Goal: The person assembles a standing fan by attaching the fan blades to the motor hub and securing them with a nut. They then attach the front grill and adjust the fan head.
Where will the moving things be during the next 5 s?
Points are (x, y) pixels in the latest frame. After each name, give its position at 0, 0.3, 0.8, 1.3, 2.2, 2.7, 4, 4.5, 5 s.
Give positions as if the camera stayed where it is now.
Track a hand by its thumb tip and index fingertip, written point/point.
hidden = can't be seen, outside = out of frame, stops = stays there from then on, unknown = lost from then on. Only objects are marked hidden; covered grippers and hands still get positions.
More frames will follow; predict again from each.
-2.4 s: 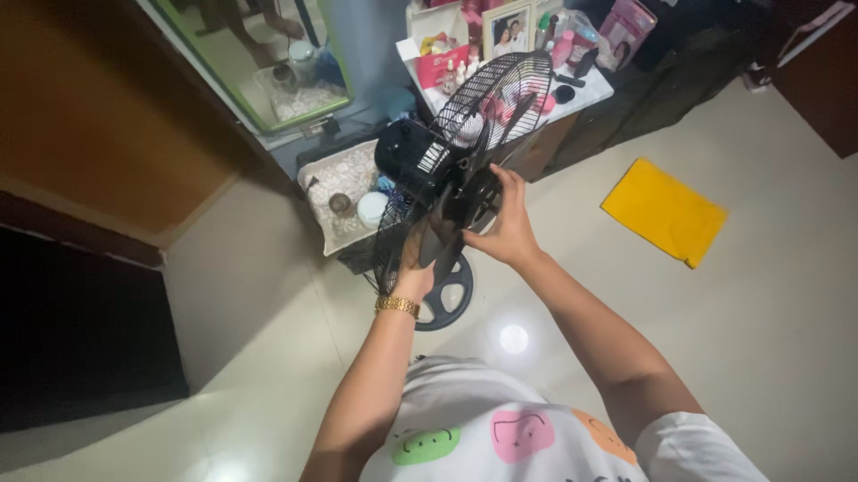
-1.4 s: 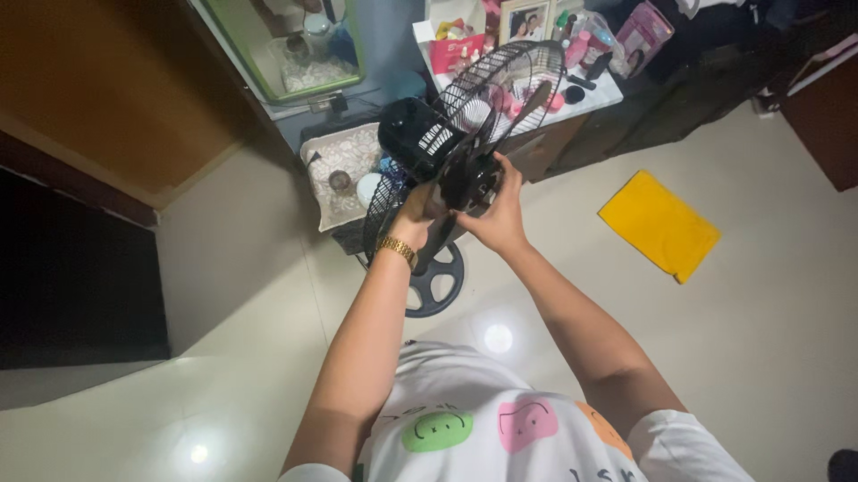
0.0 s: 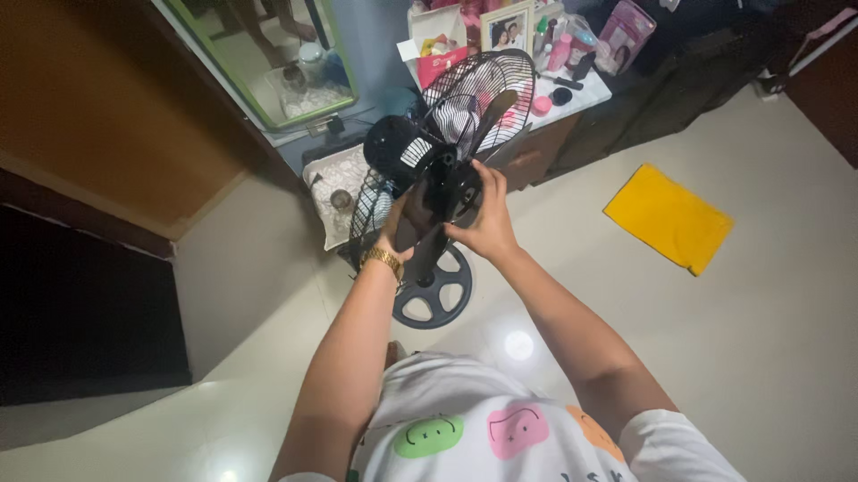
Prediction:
black standing fan with rear grill: (418, 166) (419, 164) (418, 161) (417, 167) (438, 169) (424, 175) (430, 186) (434, 190) (449, 178)
black fan blades: (453, 191) (456, 188) (456, 186) (454, 192) (491, 192) (491, 192) (491, 204) (474, 212) (482, 211)
left hand: (417, 184)/(438, 182) (433, 192)/(432, 182) (442, 201)/(432, 184) (438, 194)/(441, 185) (421, 164)/(406, 130) (412, 210)/(446, 144) (420, 205)/(451, 151) (424, 195)/(451, 160) (399, 173)/(428, 143)
right hand: (446, 227)/(475, 160) (445, 222)/(480, 156) (447, 221)/(482, 155) (442, 224)/(482, 162) (473, 226)/(515, 169) (466, 234)/(490, 203) (465, 237)/(493, 206) (464, 244)/(504, 202) (478, 247)/(523, 198)

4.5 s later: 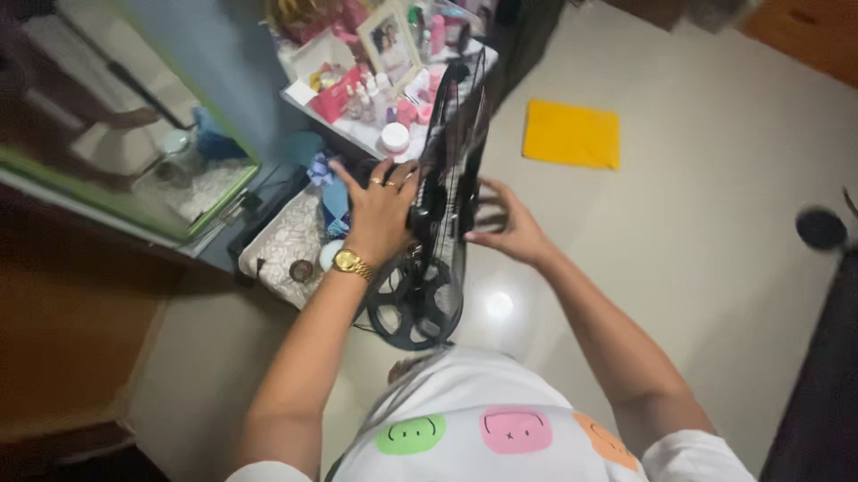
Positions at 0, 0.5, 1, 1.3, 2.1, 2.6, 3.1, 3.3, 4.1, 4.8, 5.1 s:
black standing fan with rear grill: (418, 204) (420, 185) (414, 190) (399, 189) (370, 187) (370, 187) (370, 187) (370, 187) (365, 187) (385, 150) (385, 150)
black fan blades: (463, 204) (479, 198) (455, 195) (453, 191) (424, 191) (432, 191) (435, 191) (439, 187) (452, 163) (499, 7) (499, 7)
round black blade nut: (457, 71) (457, 71) (457, 71) (457, 71) (457, 71) (457, 71) (457, 71) (457, 71) (457, 71) (457, 71) (456, 49)
left hand: (406, 213)/(419, 166) (367, 206)/(383, 163) (403, 238)/(379, 183) (359, 225)/(367, 176) (384, 376)/(368, 393) (437, 223)/(437, 223) (416, 218)/(421, 212) (416, 215)/(420, 211) (419, 215)/(422, 214) (503, 80)/(501, 86) (496, 86)/(491, 93)
right hand: (470, 238)/(483, 180) (491, 233)/(511, 166) (472, 177)/(475, 196) (477, 214)/(496, 175) (449, 221)/(426, 174) (460, 219)/(434, 176) (465, 218)/(435, 195) (464, 217)/(433, 190) (489, 146)/(478, 126) (471, 64)/(456, 44) (470, 58)/(459, 48)

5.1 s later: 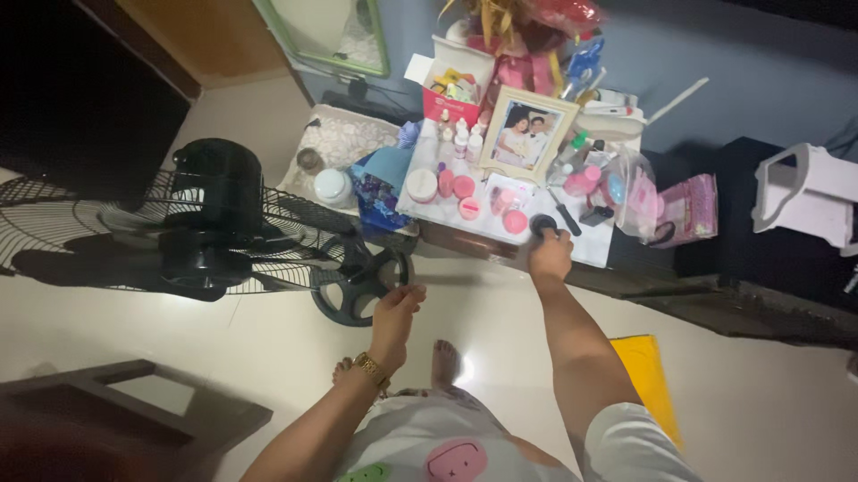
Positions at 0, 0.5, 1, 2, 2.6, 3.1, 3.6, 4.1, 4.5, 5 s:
black fan blades: (201, 268) (201, 268) (201, 268) (201, 268) (201, 268) (201, 268) (201, 268) (115, 211) (36, 217) (113, 212)
round black blade nut: (542, 225) (522, 260) (415, 297) (192, 268) (181, 231) (181, 233) (187, 234) (193, 232) (188, 235) (197, 240)
left hand: (421, 294)/(425, 290) (454, 299)/(447, 285) (404, 331)/(393, 293) (137, 299)/(131, 280) (145, 272)/(129, 247) (140, 275)/(125, 244) outside (28, 242)/(12, 227) outside (12, 254)/(13, 235)
right hand: (535, 246)/(543, 228) (516, 252)/(520, 252) (429, 312)/(427, 306) (183, 290)/(198, 271) (164, 250)/(173, 231) (163, 250)/(167, 229) (159, 249)/(170, 237) (166, 246)/(175, 236) (160, 246)/(170, 239) (166, 249)/(186, 245)

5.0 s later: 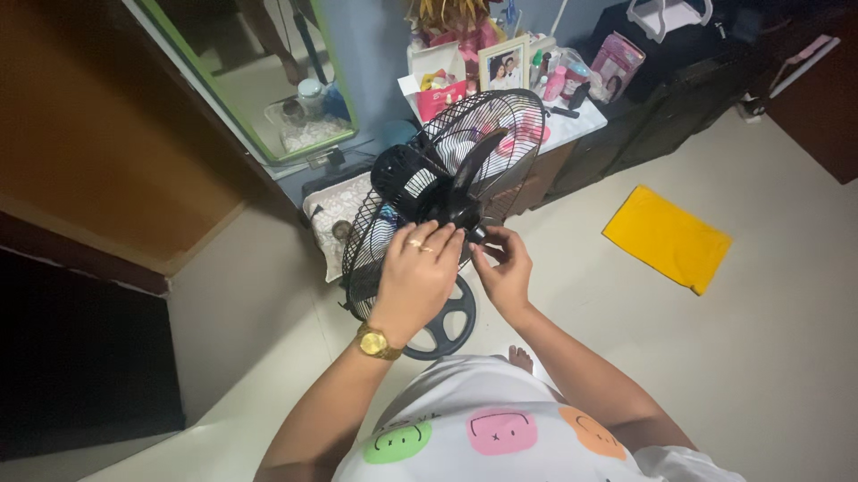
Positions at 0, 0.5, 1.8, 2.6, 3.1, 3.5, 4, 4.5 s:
left hand: (455, 258)/(460, 232) (454, 277)/(444, 242) (452, 283)/(459, 233) (438, 235)/(436, 203) (428, 226)/(435, 183) (420, 222)/(426, 202) (406, 235)/(392, 213) (412, 244)/(393, 239)

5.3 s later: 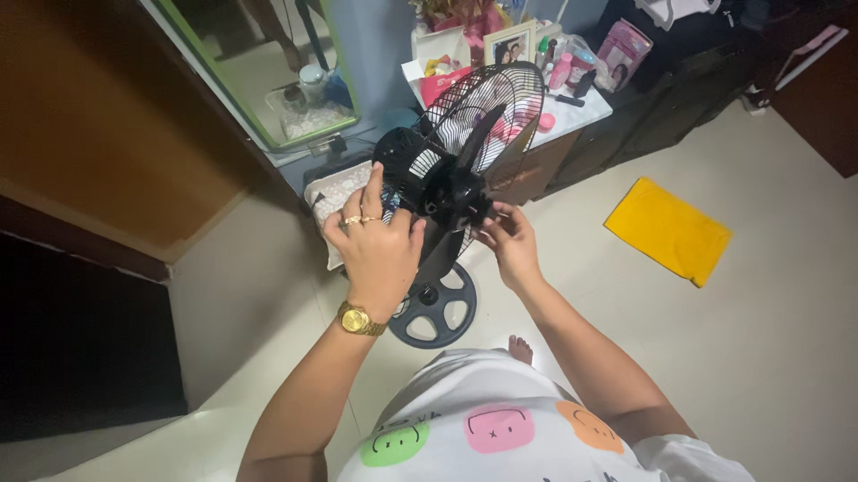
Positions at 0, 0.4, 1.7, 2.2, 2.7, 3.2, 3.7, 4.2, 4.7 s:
right hand: (487, 222)/(490, 206) (489, 227)/(487, 208) (486, 200)/(483, 228) (493, 197)/(476, 232) (498, 200)/(472, 235) (498, 212)/(500, 218) (477, 226)/(486, 210) (491, 211)/(488, 228) (495, 208)/(480, 220)

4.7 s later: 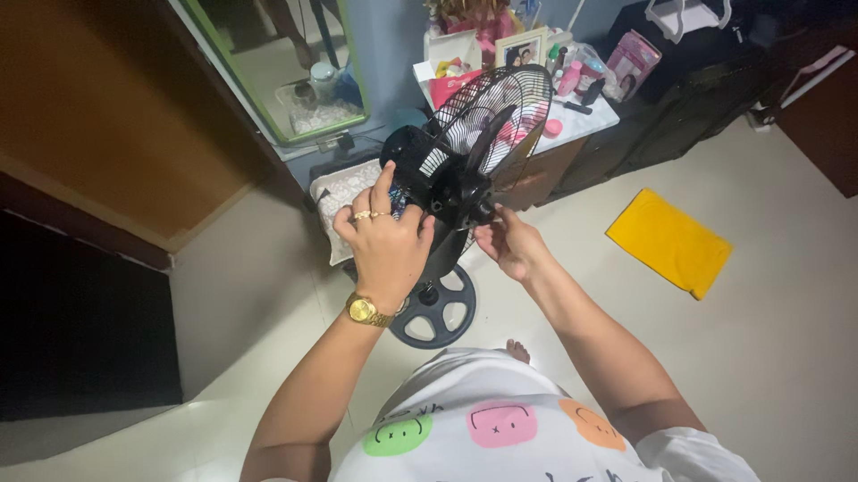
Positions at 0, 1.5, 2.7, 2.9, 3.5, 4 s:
right hand: (500, 207)/(484, 218) (495, 228)/(497, 203) (481, 219)/(492, 211) (484, 211)/(485, 214) (498, 193)/(476, 227) (481, 231)/(493, 213)

